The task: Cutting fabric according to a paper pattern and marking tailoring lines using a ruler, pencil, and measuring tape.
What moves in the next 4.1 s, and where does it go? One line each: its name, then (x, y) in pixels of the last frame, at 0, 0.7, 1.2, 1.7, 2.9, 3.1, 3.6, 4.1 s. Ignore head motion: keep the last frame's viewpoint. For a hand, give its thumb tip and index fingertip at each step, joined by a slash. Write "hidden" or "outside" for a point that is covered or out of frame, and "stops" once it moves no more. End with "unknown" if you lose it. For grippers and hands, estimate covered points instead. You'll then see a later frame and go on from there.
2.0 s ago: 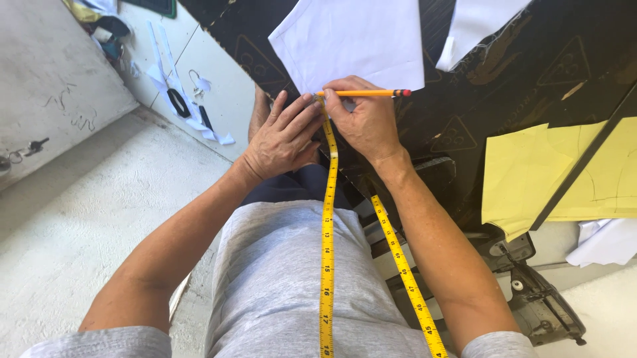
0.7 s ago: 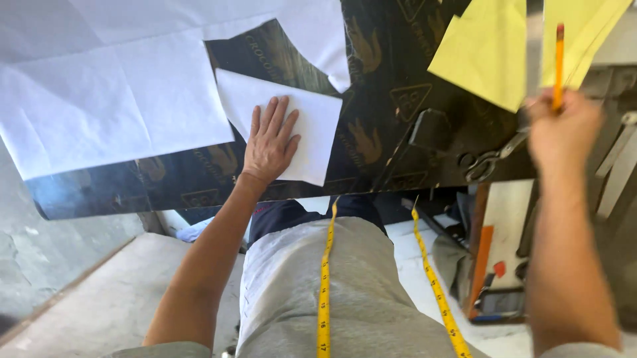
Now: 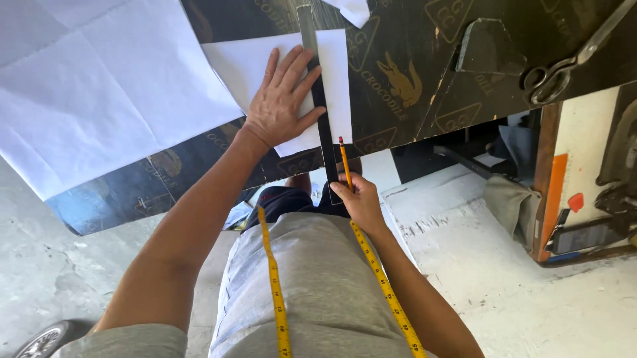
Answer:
orange pencil: (346, 167) (423, 165) (410, 159) (387, 142) (402, 119) (403, 68) (396, 70) (387, 45)
long black ruler: (320, 103) (320, 105) (319, 107) (317, 102) (324, 86) (331, 87) (334, 85) (337, 84)
left hand: (328, 107)/(320, 69) (326, 121)/(319, 65) (325, 119)/(317, 63) (325, 119)/(316, 62) (325, 118)/(317, 62) (327, 121)/(318, 63) (325, 123)/(315, 65) (327, 116)/(317, 62)
right hand: (333, 185)/(335, 180) (404, 171)/(394, 168) (407, 152)/(395, 141) (388, 137)/(378, 128) (397, 116)/(392, 111) (401, 66)/(397, 60) (391, 64)/(388, 58) (375, 34)/(366, 37)

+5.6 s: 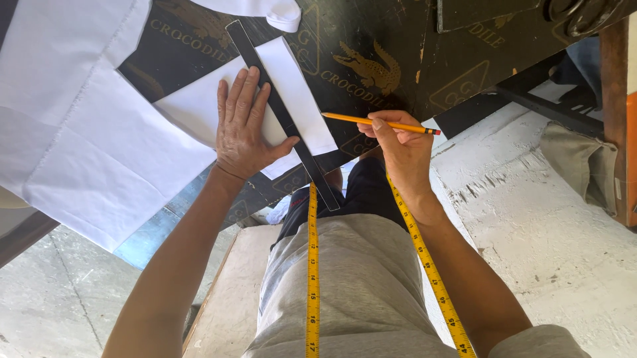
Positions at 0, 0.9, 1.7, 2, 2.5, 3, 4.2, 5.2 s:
orange pencil: (380, 123) (347, 144) (327, 142) (317, 155) (377, 124) (343, 86) (328, 66) (355, 144)
left hand: (303, 137)/(270, 83) (302, 136)/(267, 84) (300, 139)/(276, 86) (300, 140)/(290, 87) (299, 137)/(289, 98) (299, 137)/(268, 95) stops
right hand: (374, 120)/(368, 115) (334, 152)/(343, 139) (319, 136)/(326, 144) (315, 142)/(306, 133) (379, 117)/(357, 116) (332, 78)/(319, 73) (313, 61)/(303, 54) (344, 150)/(342, 145)

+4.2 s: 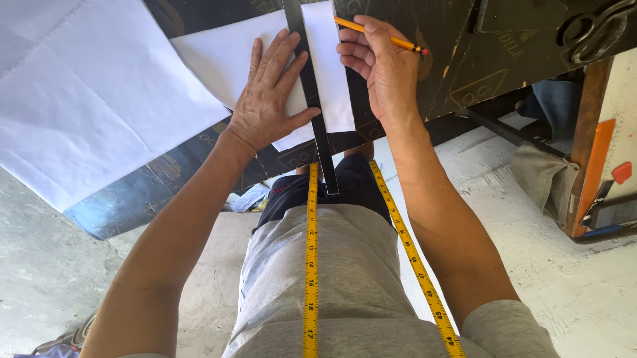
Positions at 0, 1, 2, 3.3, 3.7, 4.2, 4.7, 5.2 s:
orange pencil: (380, 36) (382, 123) (350, 117) (431, 86) (399, 92) (367, 122) (401, 98) (396, 104)
left hand: (322, 108)/(306, 54) (324, 108)/(308, 52) (326, 111)/(330, 62) (312, 110)/(326, 62) (313, 109)/(326, 61) (311, 111)/(336, 64) (315, 112)/(325, 63) (318, 109)/(325, 62)
right hand: (369, 26)/(356, 19) (372, 126)/(367, 122) (335, 112)/(340, 128) (447, 78)/(416, 78) (402, 87)/(387, 82) (359, 111)/(352, 106) (399, 92)/(389, 83) (394, 96)/(382, 90)

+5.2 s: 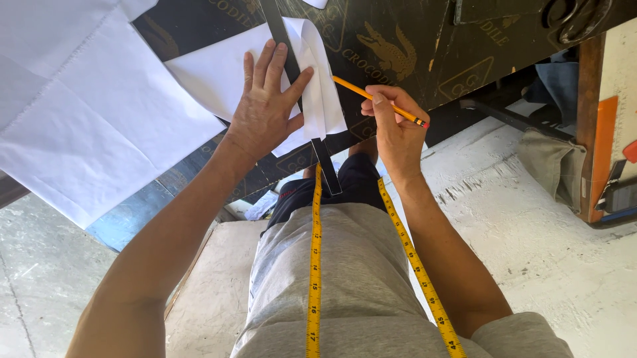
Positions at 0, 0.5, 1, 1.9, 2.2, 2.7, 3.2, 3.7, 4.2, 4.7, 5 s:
orange pencil: (380, 101) (373, 79) (357, 37) (370, 35) (360, 37) (378, 99) (350, 169) (418, 108) (528, 27) outside outside
long black ruler: (301, 96) (300, 95) (300, 97) (299, 93) (298, 95) (301, 95) (310, 90) (386, 5) (412, 28) stops
small white cut fabric piece: (266, 84) (264, 81) (264, 81) (264, 81) (264, 81) (264, 81) (264, 81) (287, 103) outside outside outside
left hand: (310, 114)/(311, 68) (314, 114)/(291, 56) (317, 113)/(290, 59) (315, 113)/(292, 59) (314, 114)/(291, 58) (317, 112)/(292, 56) (318, 101)/(290, 51) (269, 74)/(261, 58) unknown
right hand: (377, 95)/(366, 90) (367, 69)/(354, 67) (350, 28)/(337, 25) (375, 30)/(369, 26) (353, 28)/(347, 29) (369, 95)/(362, 92) (336, 174)/(342, 165) (399, 113)/(405, 101) (488, 43)/(483, 22) outside outside

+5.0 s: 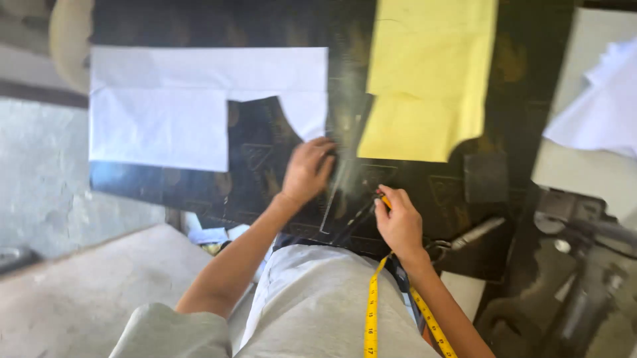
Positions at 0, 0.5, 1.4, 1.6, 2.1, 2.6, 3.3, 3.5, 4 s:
orange pencil: (385, 201) (356, 179) (291, 149) (294, 160) (262, 149) (356, 195) (444, 198) (404, 224) (404, 224)
long black ruler: (335, 184) (355, 163) (446, 150) stops
large white fabric sheet: (199, 99) (173, 111) (166, 137) (160, 135) (151, 135) (173, 137) (219, 133) (217, 129) (198, 133)
left hand: (330, 157)/(333, 144) (208, 153)/(193, 136) (181, 138)/(177, 133) (174, 139)/(171, 131) (173, 139)/(171, 123) (198, 138)/(192, 113) (269, 140)/(260, 114) (279, 142)/(273, 119) (231, 160)/(232, 158)
right hand: (376, 201)/(380, 187) (341, 180)/(344, 166) (276, 156)/(280, 151) (275, 162)/(278, 154) (243, 154)/(244, 137) (328, 179)/(341, 167) (420, 171)/(433, 161) (403, 159)/(413, 138) (289, 167)/(288, 163)

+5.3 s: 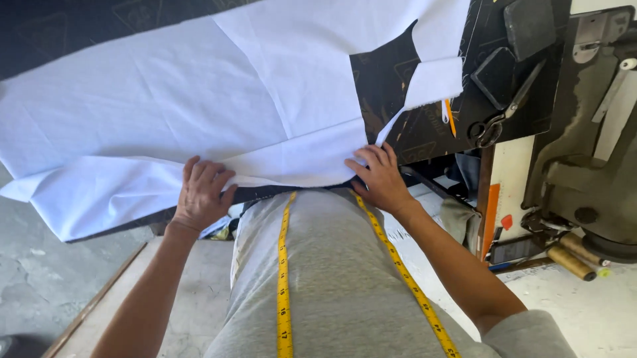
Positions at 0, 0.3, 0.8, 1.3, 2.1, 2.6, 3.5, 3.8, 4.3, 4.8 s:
large white fabric sheet: (229, 109) (226, 111) (225, 102) (230, 108) (225, 98) (204, 101) stops
yellow paper pattern: outside outside outside outside outside (392, 8) (376, 90) (362, 83) (435, 105) (358, 70)
left hand: (235, 188)/(231, 176) (219, 164)/(215, 158) (192, 105)/(187, 103) (276, 109)/(271, 85) (355, 85)/(346, 60) (344, 105)/(335, 99) (306, 139)/(294, 125) (319, 135)/(300, 112) (340, 40)/(351, 53) (284, 117)/(260, 114)
right hand: (354, 183)/(347, 164) (352, 143)/(352, 141) (330, 64)/(332, 45) (330, 115)/(333, 83) outside (385, 131)/(378, 113) (371, 135)/(372, 133) (384, 132)/(388, 126) (482, 113)/(446, 90) (362, 147)/(330, 167)

